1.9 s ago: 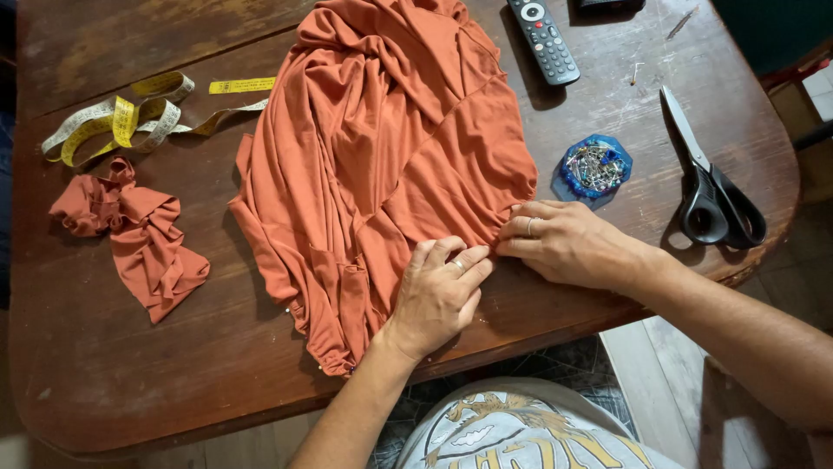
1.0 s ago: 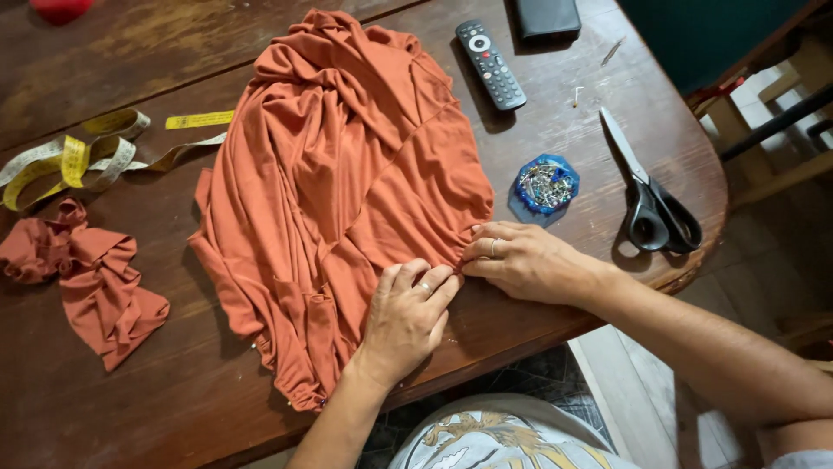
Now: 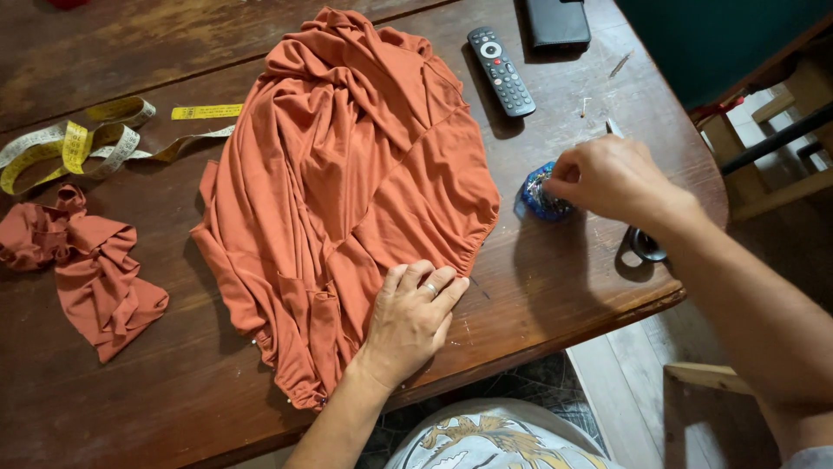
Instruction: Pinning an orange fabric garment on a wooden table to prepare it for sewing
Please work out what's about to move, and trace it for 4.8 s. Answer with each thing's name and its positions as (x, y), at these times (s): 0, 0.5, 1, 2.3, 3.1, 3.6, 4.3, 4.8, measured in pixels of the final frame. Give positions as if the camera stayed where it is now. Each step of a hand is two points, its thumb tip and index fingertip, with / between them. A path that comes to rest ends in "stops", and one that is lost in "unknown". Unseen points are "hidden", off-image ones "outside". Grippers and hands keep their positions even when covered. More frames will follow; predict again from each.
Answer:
sewing pin: hidden hidden (569, 172) (466, 276) stops
right hand: (553, 185)/(562, 182) (553, 187)/(557, 181) (576, 168)/(579, 172) (472, 268)/(469, 264) (486, 291)/(486, 290) (480, 293)/(498, 284) (485, 293)/(490, 286) (480, 290)/(483, 285)

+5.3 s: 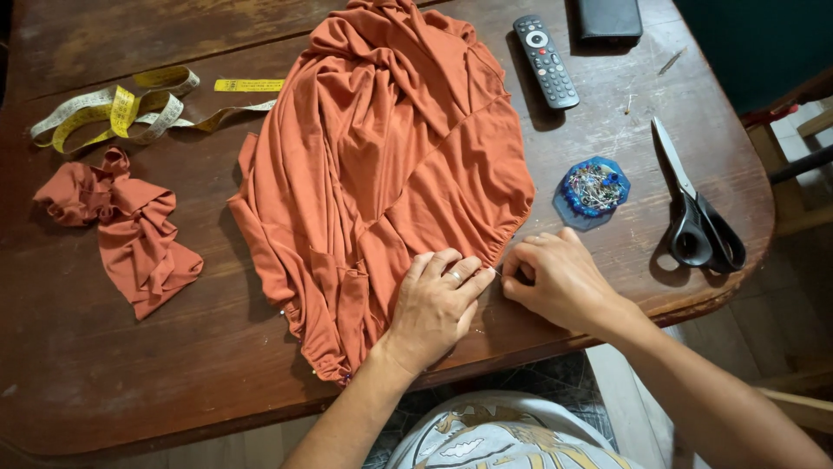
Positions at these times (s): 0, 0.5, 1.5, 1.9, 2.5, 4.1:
right hand: (502, 290)/(515, 281) (511, 290)/(519, 282) (502, 284)/(511, 280) (504, 282)/(510, 275) (498, 280)/(503, 273) (497, 267)/(503, 254)

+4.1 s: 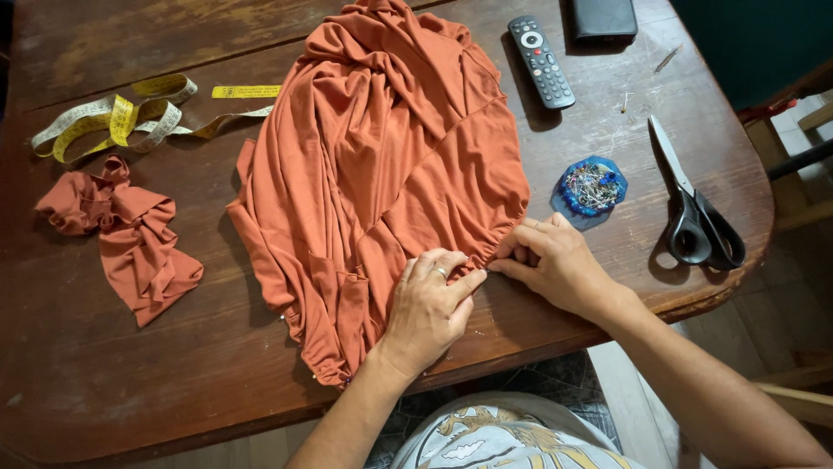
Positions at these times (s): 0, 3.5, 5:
orange fabric garment: (379, 189) (328, 190) (284, 223)
left hand: (469, 291)/(485, 277) (365, 161)/(370, 147) (181, 304)/(183, 290)

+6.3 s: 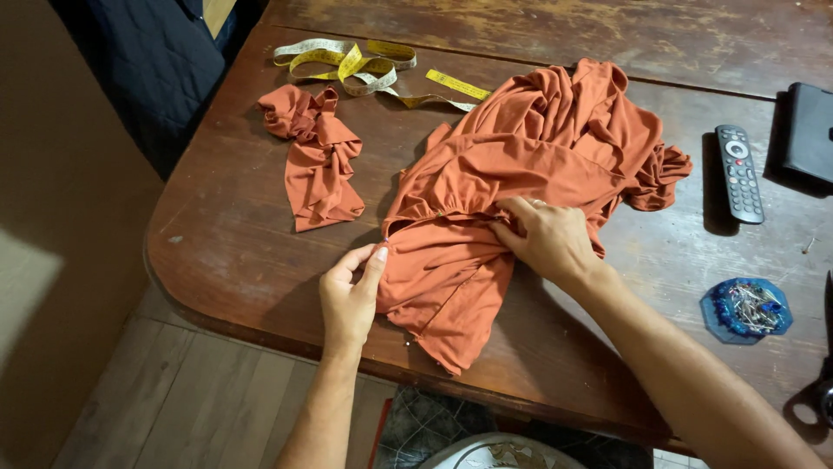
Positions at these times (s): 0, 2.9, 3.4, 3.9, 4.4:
orange fabric garment: (508, 195) hidden (524, 116) (555, 124) (541, 175)

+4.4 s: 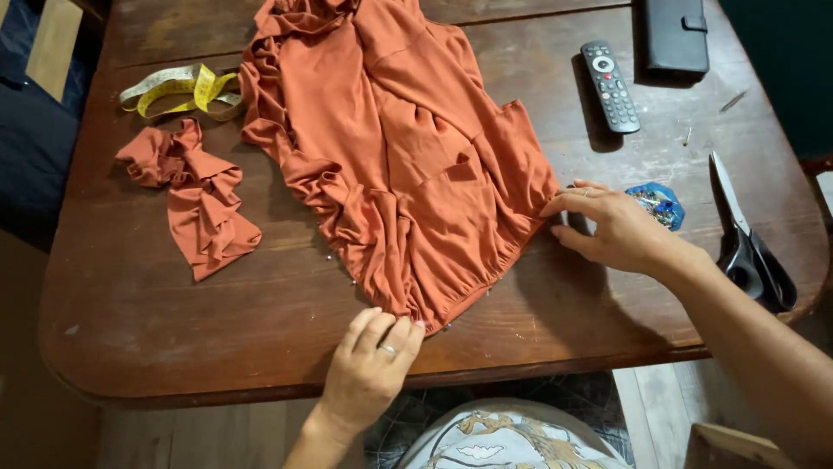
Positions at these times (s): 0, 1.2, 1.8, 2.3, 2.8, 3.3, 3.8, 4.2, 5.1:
orange fabric garment: (397, 156) (418, 160) (426, 168) (422, 174) stops
left hand: (412, 342)/(420, 325) (495, 326)/(477, 317) (469, 276)/(479, 261) (456, 286)/(473, 290) (456, 289)/(477, 297) (464, 300)/(490, 303) (468, 305)/(492, 304) (478, 317)/(487, 316) (484, 320)/(490, 315)
right hand: (558, 229)/(545, 217) (566, 207)/(566, 201) (521, 276)/(520, 277) (496, 296)/(509, 302) (499, 296)/(511, 304) (503, 299)/(517, 306) (505, 302)/(516, 308) (514, 301)/(518, 302) (519, 305)/(508, 309)

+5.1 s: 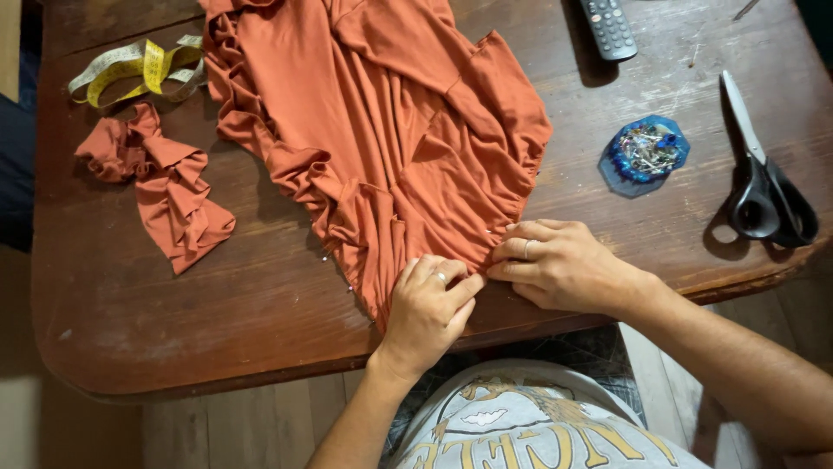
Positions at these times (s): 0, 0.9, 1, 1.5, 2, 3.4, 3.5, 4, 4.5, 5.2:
sewing pin: hidden hidden hidden hidden hidden hidden hidden hidden (537, 238) (484, 276)
right hand: (507, 271)/(496, 276) (501, 261)/(487, 262) (504, 260)/(491, 260) (503, 261)/(483, 254) (502, 261)/(490, 259) (576, 210)/(578, 211) (629, 165)/(621, 155) (654, 148)/(662, 146) (532, 265)/(535, 255) (498, 276)/(500, 269)

